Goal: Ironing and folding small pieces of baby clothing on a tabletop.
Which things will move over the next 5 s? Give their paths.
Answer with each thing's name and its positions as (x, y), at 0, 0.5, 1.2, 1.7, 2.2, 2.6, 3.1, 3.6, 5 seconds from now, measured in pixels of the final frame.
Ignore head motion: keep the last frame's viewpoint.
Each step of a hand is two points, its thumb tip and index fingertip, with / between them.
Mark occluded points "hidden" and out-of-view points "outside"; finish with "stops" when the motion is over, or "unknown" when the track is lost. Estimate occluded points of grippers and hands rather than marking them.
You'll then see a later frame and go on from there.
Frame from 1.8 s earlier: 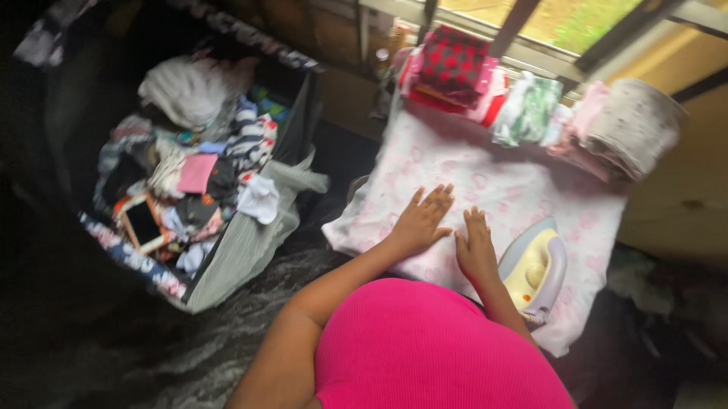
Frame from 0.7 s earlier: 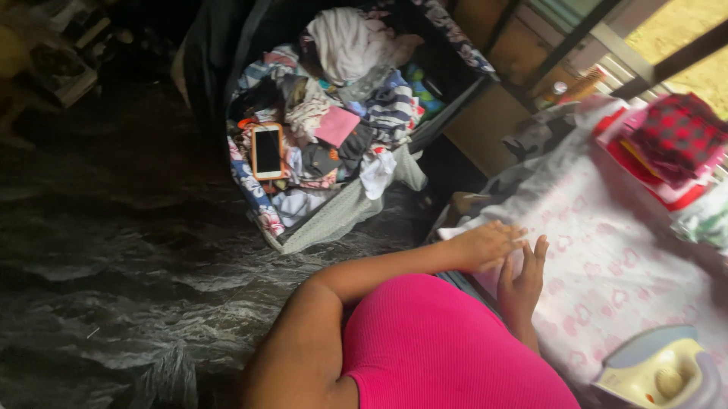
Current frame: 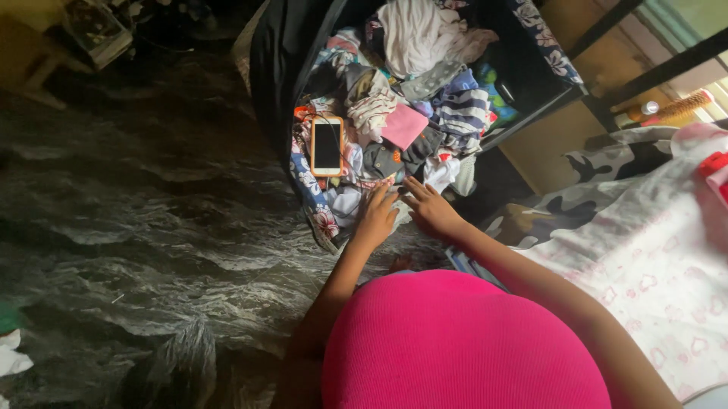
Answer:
pink patterned baby shorts: (373, 182) (369, 184) (370, 178) (514, 207) (646, 334) (654, 405) (656, 386) (696, 377) (694, 372)
left hand: (397, 210)/(396, 193) (361, 206)/(355, 191) (368, 187)/(351, 164) (521, 236)/(532, 222) (694, 370)/(688, 353) (704, 401)/(708, 402) (722, 371)/outside (715, 363)/outside (676, 404)/(705, 393)
right hand: (410, 213)/(401, 196) (383, 195)/(378, 186) (403, 171)/(391, 172) (530, 240)/(536, 217) outside/(726, 382) outside outside outside outside

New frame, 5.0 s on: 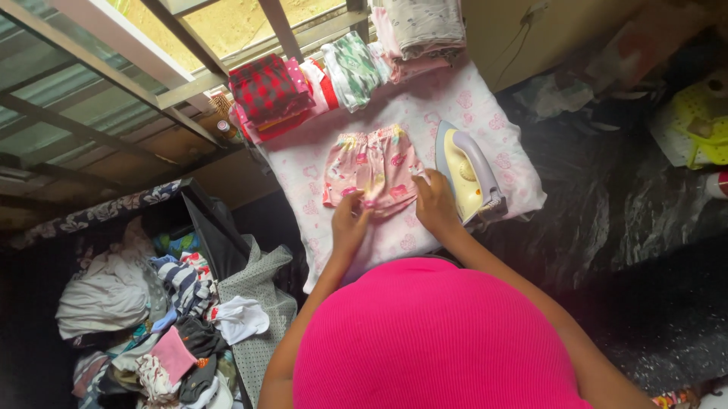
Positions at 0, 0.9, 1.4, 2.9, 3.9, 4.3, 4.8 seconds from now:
pink patterned baby shorts: (372, 170) (370, 167) (366, 170) (390, 201) (374, 168) (371, 165) (375, 155)
left hand: (371, 210)/(360, 192) (350, 194)/(343, 189) (377, 215)/(360, 204) (328, 196)/(333, 189) (348, 215)/(349, 211) (349, 206)/(355, 197) (383, 174)/(379, 152)
right hand: (418, 189)/(415, 177) (419, 183)/(419, 178) (414, 179)/(415, 172) (447, 192)/(434, 186) (420, 203)/(415, 196) (410, 189)/(408, 183) (385, 184)/(395, 152)

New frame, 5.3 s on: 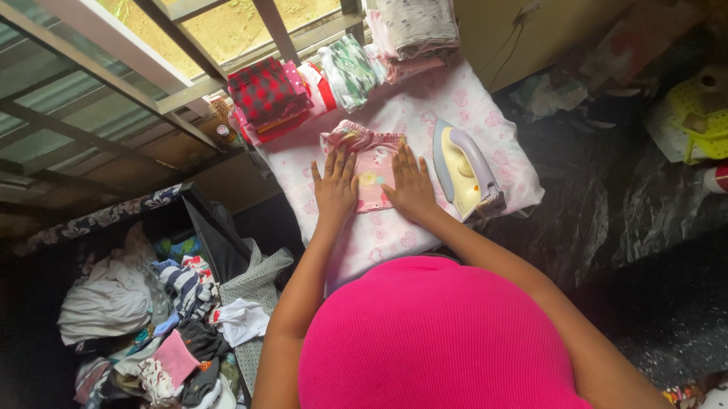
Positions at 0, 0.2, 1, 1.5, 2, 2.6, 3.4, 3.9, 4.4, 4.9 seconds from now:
pink patterned baby shorts: (367, 167) (367, 167) (367, 166) (357, 160) (358, 156) (358, 156) (365, 162) stops
cream and lavender iron: (468, 170) (468, 170) (432, 168) (371, 192) (358, 193) (362, 189) (382, 185) (386, 174) (396, 173) (412, 175)
left hand: (357, 177)/(351, 152) (338, 180)/(331, 157) (333, 207)/(333, 199) (325, 204)/(326, 195) (321, 206)/(328, 194) (322, 204)/(326, 195) (352, 182)/(348, 156) (373, 189)/(341, 155) stops
right hand: (383, 186)/(396, 152) (395, 189)/(407, 157) (468, 170)/(458, 140) (399, 189)/(380, 176) (376, 203)/(358, 186) (378, 197)/(363, 181) (398, 187)/(386, 166) (406, 171)/(384, 153) (417, 171)/(394, 151) (430, 171)/(409, 150)

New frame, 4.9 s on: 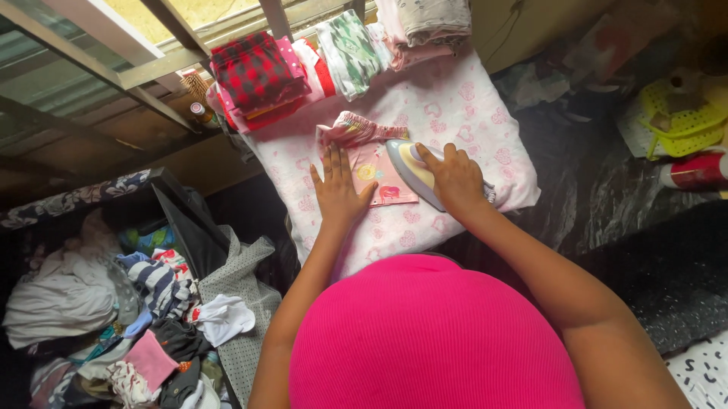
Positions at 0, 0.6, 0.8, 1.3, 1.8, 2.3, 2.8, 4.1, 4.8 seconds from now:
pink patterned baby shorts: (369, 157) (369, 157) (369, 157) (369, 157) (376, 169) (380, 188) (378, 183) (349, 196) (389, 176)
cream and lavender iron: (422, 173) (432, 173) (442, 175) (465, 169) (482, 170) stops
left hand: (376, 184)/(340, 148) (377, 184)/(340, 148) (377, 183)/(341, 148) (390, 178)/(376, 150) (395, 143)/(400, 136) (367, 176)/(390, 167) (323, 191)/(331, 186) (337, 161)/(318, 154) (422, 147)/(414, 136)
right hand: (437, 168)/(417, 146) (447, 169)/(425, 147) (462, 171)/(436, 146) (472, 156)/(465, 132) (441, 175)/(439, 155) (394, 186)/(387, 141) (408, 175)/(406, 166) (386, 203)/(383, 200) (434, 200)/(425, 193)

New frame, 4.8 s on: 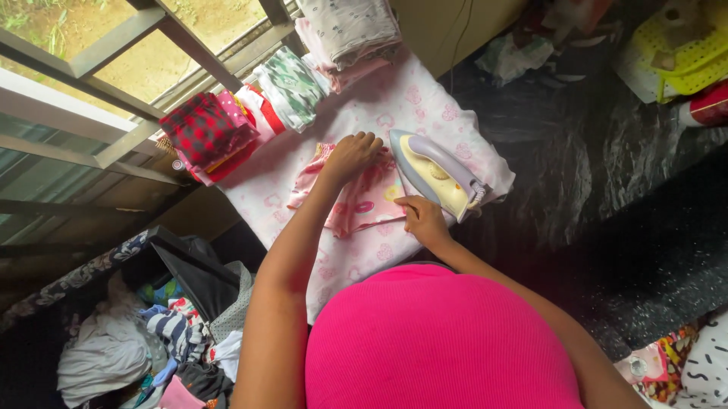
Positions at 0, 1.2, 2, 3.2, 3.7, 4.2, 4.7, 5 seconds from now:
pink patterned baby shorts: (357, 193) (351, 186) (341, 184) (333, 181) (329, 179) (331, 179) (332, 189) (331, 187)
cream and lavender iron: (439, 175) (439, 175) (439, 175) (386, 202) (355, 218) (366, 213) (388, 191) (382, 200)
left hand: (385, 158)/(375, 149) (308, 184)/(298, 178) (336, 239)/(329, 239) (315, 217)/(302, 198) (311, 217)/(299, 199) (308, 217)/(297, 203) (308, 219)/(300, 207) (308, 219)/(303, 206)
right hand: (407, 208)/(396, 202) (401, 219)/(397, 205) (404, 216)/(399, 211) (401, 204)/(377, 186) (364, 221)/(345, 206) (378, 213)/(358, 197) (397, 183)/(388, 160) (391, 199)/(377, 178)

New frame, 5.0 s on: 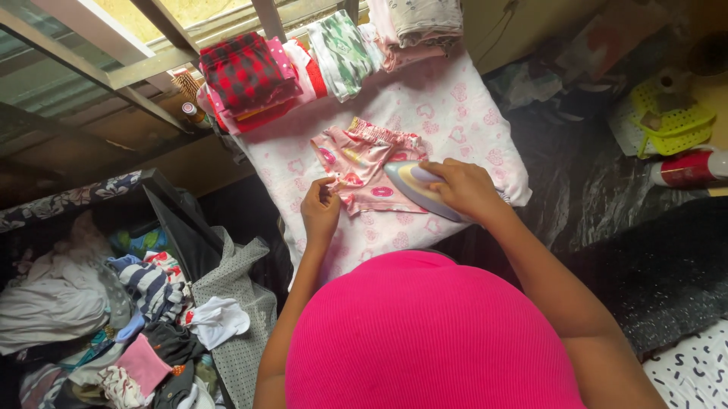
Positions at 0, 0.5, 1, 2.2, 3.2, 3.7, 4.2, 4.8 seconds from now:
pink patterned baby shorts: (369, 166) (369, 165) (374, 167) (376, 165) (401, 180) (403, 180) (376, 166) (360, 183)
cream and lavender iron: (430, 187) (429, 191) (462, 188) (496, 172) stops
left hand: (336, 194)/(333, 180) (336, 197)/(334, 180) (336, 196)/(333, 180) (362, 126)/(351, 113) (393, 150)/(399, 137) (383, 150)/(380, 127) (368, 175)/(367, 158) (371, 179)/(351, 166)
right hand: (432, 189)/(422, 166) (429, 192)/(423, 168) (467, 180)/(465, 156) (402, 145)/(404, 134) (415, 169)/(408, 161) (393, 170)/(400, 134) (388, 182)/(388, 155) (383, 183)/(386, 182)

